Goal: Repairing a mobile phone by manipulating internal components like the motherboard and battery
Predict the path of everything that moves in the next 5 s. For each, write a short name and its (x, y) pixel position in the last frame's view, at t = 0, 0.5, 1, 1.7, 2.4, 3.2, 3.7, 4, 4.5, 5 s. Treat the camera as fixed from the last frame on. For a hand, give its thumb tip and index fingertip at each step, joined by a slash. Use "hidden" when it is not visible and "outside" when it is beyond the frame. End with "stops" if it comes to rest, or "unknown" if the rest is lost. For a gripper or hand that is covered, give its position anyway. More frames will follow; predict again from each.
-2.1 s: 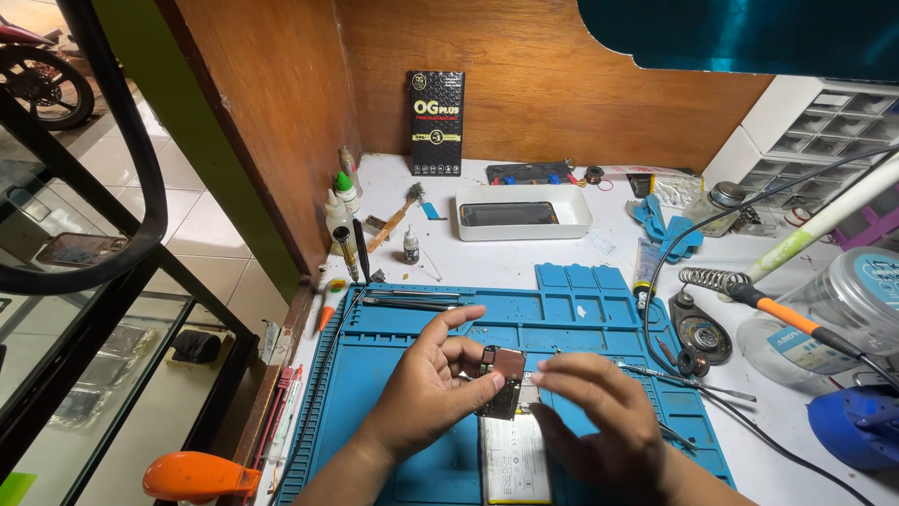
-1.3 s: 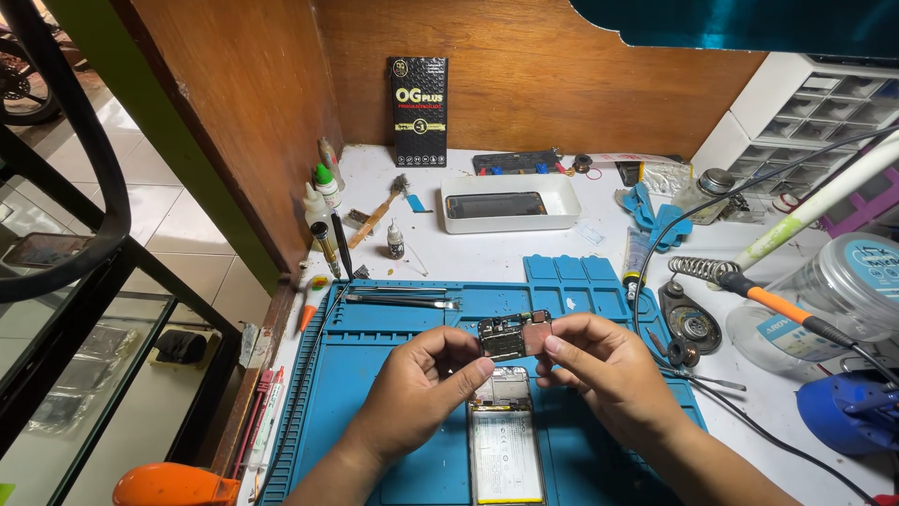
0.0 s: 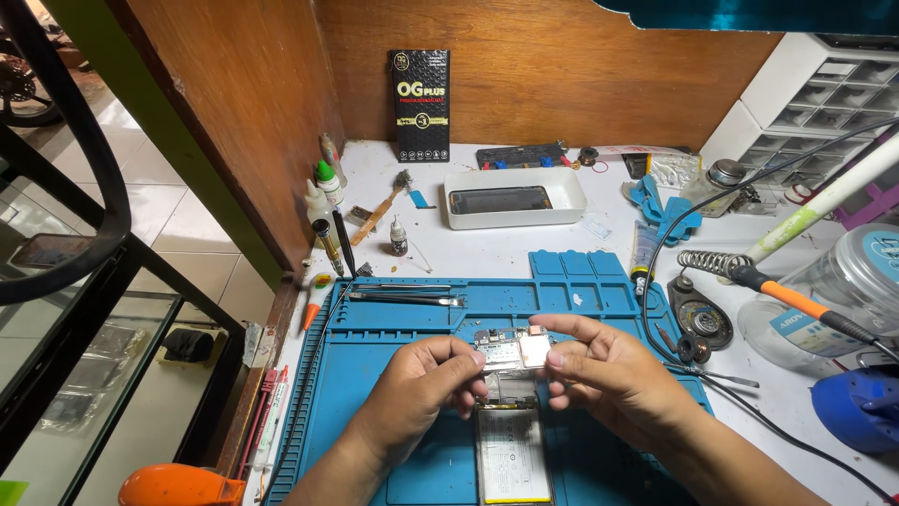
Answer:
phone motherboard: (511, 350) (508, 347) (489, 339) (481, 335) (490, 344) (493, 359) (496, 361) (497, 361) (500, 362) (508, 379)
metal tweezers: (668, 419) (668, 419) (668, 419) (668, 419) (644, 397) (642, 408) (631, 427) (634, 419) (634, 411) (562, 406)
left hand: (484, 358)/(481, 374) (484, 352)/(487, 366) (480, 351)/(482, 363) (471, 346)/(480, 351) (479, 354)/(487, 358) (484, 359)/(495, 365) (488, 362)/(500, 367) (489, 365)/(498, 370) (492, 368)/(498, 373) (502, 385)/(487, 395)
right hand: (552, 362)/(535, 324) (548, 362)/(533, 318) (653, 335)/(660, 356) (640, 407)/(633, 386) (637, 387)/(628, 371) (586, 375)/(560, 333) (569, 377)/(557, 349) (565, 371)/(558, 345) (567, 367)/(558, 349) (540, 359)/(532, 340)

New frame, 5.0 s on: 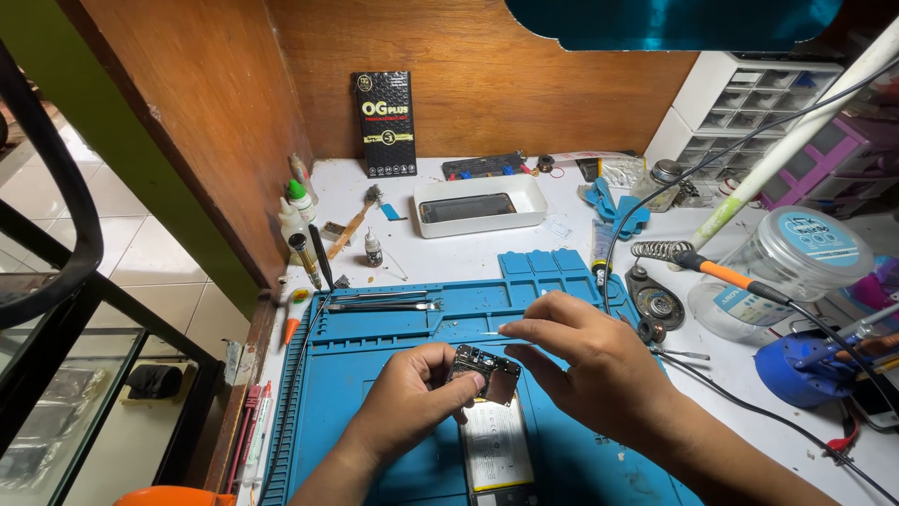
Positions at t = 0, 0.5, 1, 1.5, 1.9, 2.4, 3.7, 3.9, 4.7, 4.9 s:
phone motherboard: (486, 374) (484, 375) (476, 370) (479, 365) (487, 369) (468, 350) (474, 356) stops
metal tweezers: (511, 335) (503, 338) (495, 341) (486, 345) (507, 340) (561, 357) (521, 345) stops
left hand: (481, 380)/(467, 391) (482, 382)/(465, 393) (479, 379)/(454, 396) (477, 374)/(455, 392) (480, 373)/(470, 393) (460, 355)/(463, 362) (470, 366)/(465, 373) stops
right hand: (512, 350)/(504, 333) (501, 349)/(492, 340) (488, 361)/(490, 347) (499, 350)/(494, 343) (521, 352)/(514, 339) (543, 367)/(535, 326) (523, 353)/(518, 337) stops

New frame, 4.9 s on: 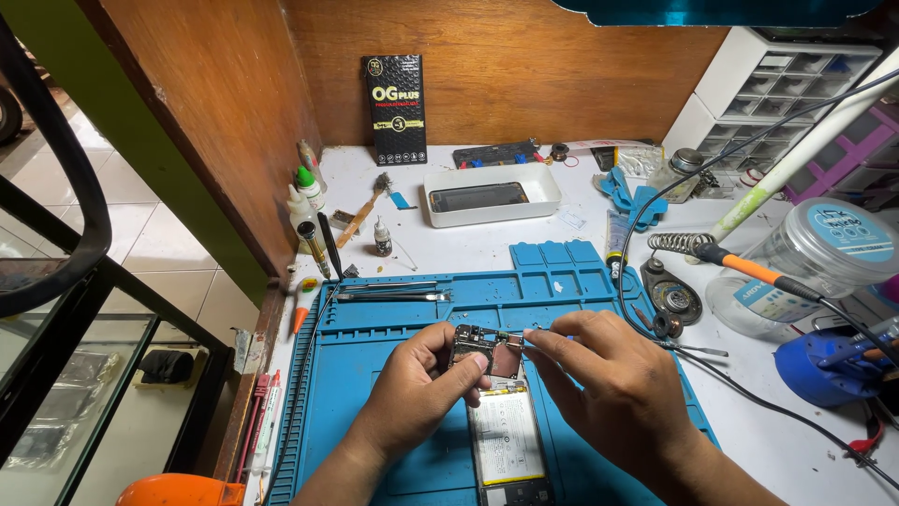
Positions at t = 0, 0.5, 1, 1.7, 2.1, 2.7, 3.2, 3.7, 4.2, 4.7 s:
phone motherboard: (489, 351) (488, 352) (489, 352) (490, 352) (490, 352) (514, 381) (499, 361) (525, 360) (517, 373) (497, 353)
metal tweezers: (538, 340) (537, 341) (534, 340) (538, 339) (538, 339) (609, 340) (615, 340) (677, 379) (677, 379) hidden
left hand: (482, 361)/(477, 367) (484, 361)/(480, 368) (486, 362)/(479, 369) (485, 361)/(481, 368) (486, 362)/(481, 368) (507, 389)/(498, 391) (494, 369)/(468, 385) (501, 373)/(512, 358) (483, 358)/(486, 322) (481, 355)/(465, 351)
right hand: (538, 350)/(531, 334) (538, 345)/(530, 334) (533, 348)/(528, 339) (538, 344)/(531, 334) (535, 345)/(531, 335) (619, 369)/(601, 346) (619, 364)/(605, 343) (536, 390)/(535, 407) (537, 398)/(543, 395) (531, 370)/(526, 355)

